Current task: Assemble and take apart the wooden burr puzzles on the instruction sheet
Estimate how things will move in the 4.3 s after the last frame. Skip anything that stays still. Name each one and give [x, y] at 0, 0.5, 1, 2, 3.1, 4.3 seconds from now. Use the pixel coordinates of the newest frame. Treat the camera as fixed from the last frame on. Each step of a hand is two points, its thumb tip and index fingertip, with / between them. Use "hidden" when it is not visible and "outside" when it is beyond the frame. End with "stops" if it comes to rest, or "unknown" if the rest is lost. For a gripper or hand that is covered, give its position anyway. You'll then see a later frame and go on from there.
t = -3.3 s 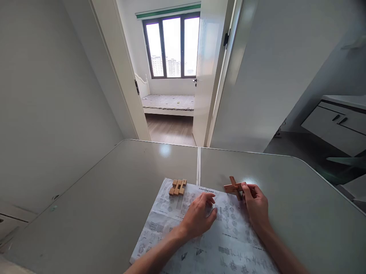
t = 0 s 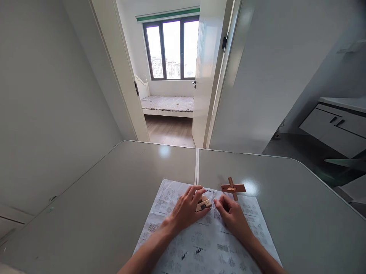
light notched wooden bar: [202, 199] [206, 204] [202, 201] [195, 203] [207, 209] [195, 184]
light notched wooden bar: [204, 207] [208, 215] [203, 214] [206, 208] [217, 200] [222, 198]
light notched wooden bar: [203, 203] [207, 210] [209, 227] stops
left hand: [192, 204]/[192, 189] [198, 215]/[198, 197] [182, 190]/[182, 189] [177, 184]/[178, 186] [190, 199]/[189, 203] [178, 179]/[182, 186]
right hand: [199, 196]/[206, 207] [198, 197]/[204, 207] [190, 210]/[193, 208] [195, 209]/[194, 207] [203, 199]/[200, 199] [207, 192]/[201, 192]

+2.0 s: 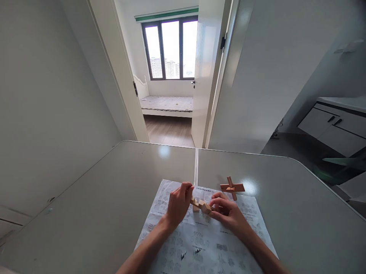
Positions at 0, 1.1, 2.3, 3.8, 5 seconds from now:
light notched wooden bar: [194, 203] [206, 209] [194, 184] [203, 198] [204, 198]
light notched wooden bar: [205, 208] [216, 199] [220, 197] [211, 197] [210, 196]
left hand: [176, 184]/[177, 186] [189, 199]/[188, 203] [177, 179]/[181, 186] [193, 199]/[195, 197] [196, 204]/[195, 205]
right hand: [194, 209]/[194, 206] [202, 199]/[199, 199] [206, 192]/[200, 192] [193, 201]/[195, 194] [198, 196]/[193, 187]

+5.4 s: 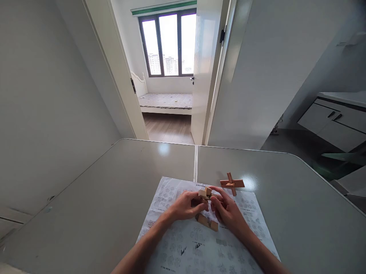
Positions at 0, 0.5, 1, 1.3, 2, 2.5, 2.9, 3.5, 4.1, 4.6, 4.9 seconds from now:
light notched wooden bar: [203, 196] [204, 199] [205, 200] [204, 200] [205, 200] [206, 204] [206, 209] [208, 215] [210, 215] [212, 215] [213, 209]
light notched wooden bar: [208, 193] [208, 192] [210, 195] [209, 195] [209, 194] [208, 197] [206, 201] [206, 203] [206, 204] [208, 204] [209, 200]
left hand: [195, 203]/[194, 205] [196, 202]/[195, 206] [194, 205]/[194, 209] [193, 205]/[193, 209] [195, 203]/[194, 210] [190, 193]/[189, 197] [191, 196]/[185, 203] [193, 198]/[184, 205] [195, 198]/[186, 206] [195, 196]/[185, 206] [200, 205]/[197, 189]
right hand: [197, 193]/[192, 186] [198, 192]/[192, 187] [197, 195]/[190, 189] [196, 196]/[190, 190] [195, 195]/[190, 188] [193, 198]/[192, 202] [194, 200]/[193, 210] [196, 199]/[192, 209] [197, 198]/[196, 210] [196, 197]/[199, 209] [199, 192]/[193, 203]

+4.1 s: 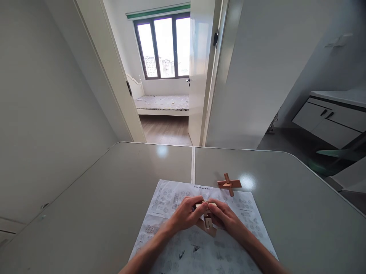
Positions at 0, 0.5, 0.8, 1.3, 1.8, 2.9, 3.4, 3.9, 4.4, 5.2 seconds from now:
light notched wooden bar: [208, 217] [209, 217] [210, 210] [207, 205] [208, 207] [206, 206] [207, 208] [197, 191] [197, 191] [199, 192]
light notched wooden bar: [203, 205] [205, 206] [206, 202] [204, 198] [205, 201] [203, 201] [203, 201] [194, 186] stops
light notched wooden bar: [206, 228] [206, 228] [206, 228] [206, 228] [206, 228] [206, 228] [206, 228] [206, 228] [203, 222] [213, 197]
left hand: [192, 200]/[183, 209] [192, 199]/[182, 209] [197, 208]/[194, 191] [196, 210]/[193, 199] [198, 213]/[194, 200] [196, 212]/[190, 204] [195, 213]/[190, 205] [188, 191]/[182, 183] [190, 192]/[181, 178] [192, 193]/[184, 181]
right hand: [194, 200]/[193, 213] [193, 199]/[197, 211] [196, 194]/[191, 205] [194, 196]/[192, 206] [196, 198]/[196, 211] [194, 199]/[194, 210] [193, 199]/[191, 210] [186, 207]/[190, 209] [185, 219]/[184, 215] [204, 187]/[199, 183]

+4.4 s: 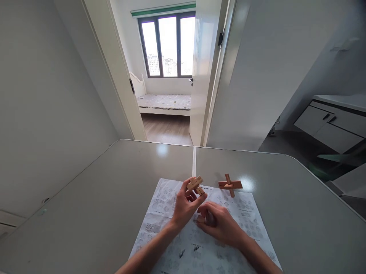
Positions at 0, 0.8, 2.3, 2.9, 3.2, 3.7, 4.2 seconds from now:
light notched wooden bar: [199, 190] [201, 192] [205, 197] [206, 199] stops
light notched wooden bar: [195, 183] [197, 185] [202, 190] [203, 192] stops
light notched wooden bar: [205, 221] [215, 197] [209, 195] stops
left hand: [191, 191]/[182, 177] [194, 193]/[186, 180] [197, 200]/[190, 184] [195, 203]/[190, 184] [194, 205]/[191, 185] [196, 207]/[194, 186] [198, 207]/[194, 185]
right hand: [186, 219]/[185, 214] [205, 187]/[200, 183] [199, 191]/[195, 186] [198, 193]/[194, 186] [198, 194]/[194, 188] [198, 196]/[193, 189] [201, 191]/[197, 185]

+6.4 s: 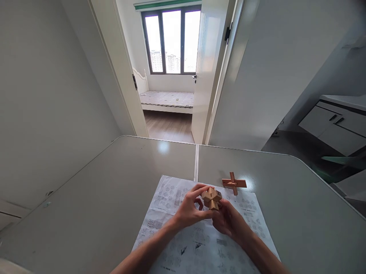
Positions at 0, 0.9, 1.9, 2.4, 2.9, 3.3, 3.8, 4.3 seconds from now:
light notched wooden bar: [213, 202] [223, 188] [228, 192] stops
light notched wooden bar: [211, 196] [225, 189] [229, 192] stops
light notched wooden bar: [212, 199] [223, 189] [226, 190] stops
left hand: [204, 212]/[201, 188] [195, 190]/[195, 189] [197, 193]/[197, 196] [203, 207]/[200, 201] [208, 220]/[203, 204] [211, 230]/[204, 205] [210, 225]/[204, 206] [205, 209]/[205, 202]
right hand: [203, 194]/[201, 209] [204, 188]/[201, 186] [194, 200]/[192, 211] [195, 202]/[192, 215] [190, 204]/[191, 215] [190, 205]/[190, 216] [191, 201]/[190, 214] [194, 197]/[192, 213]

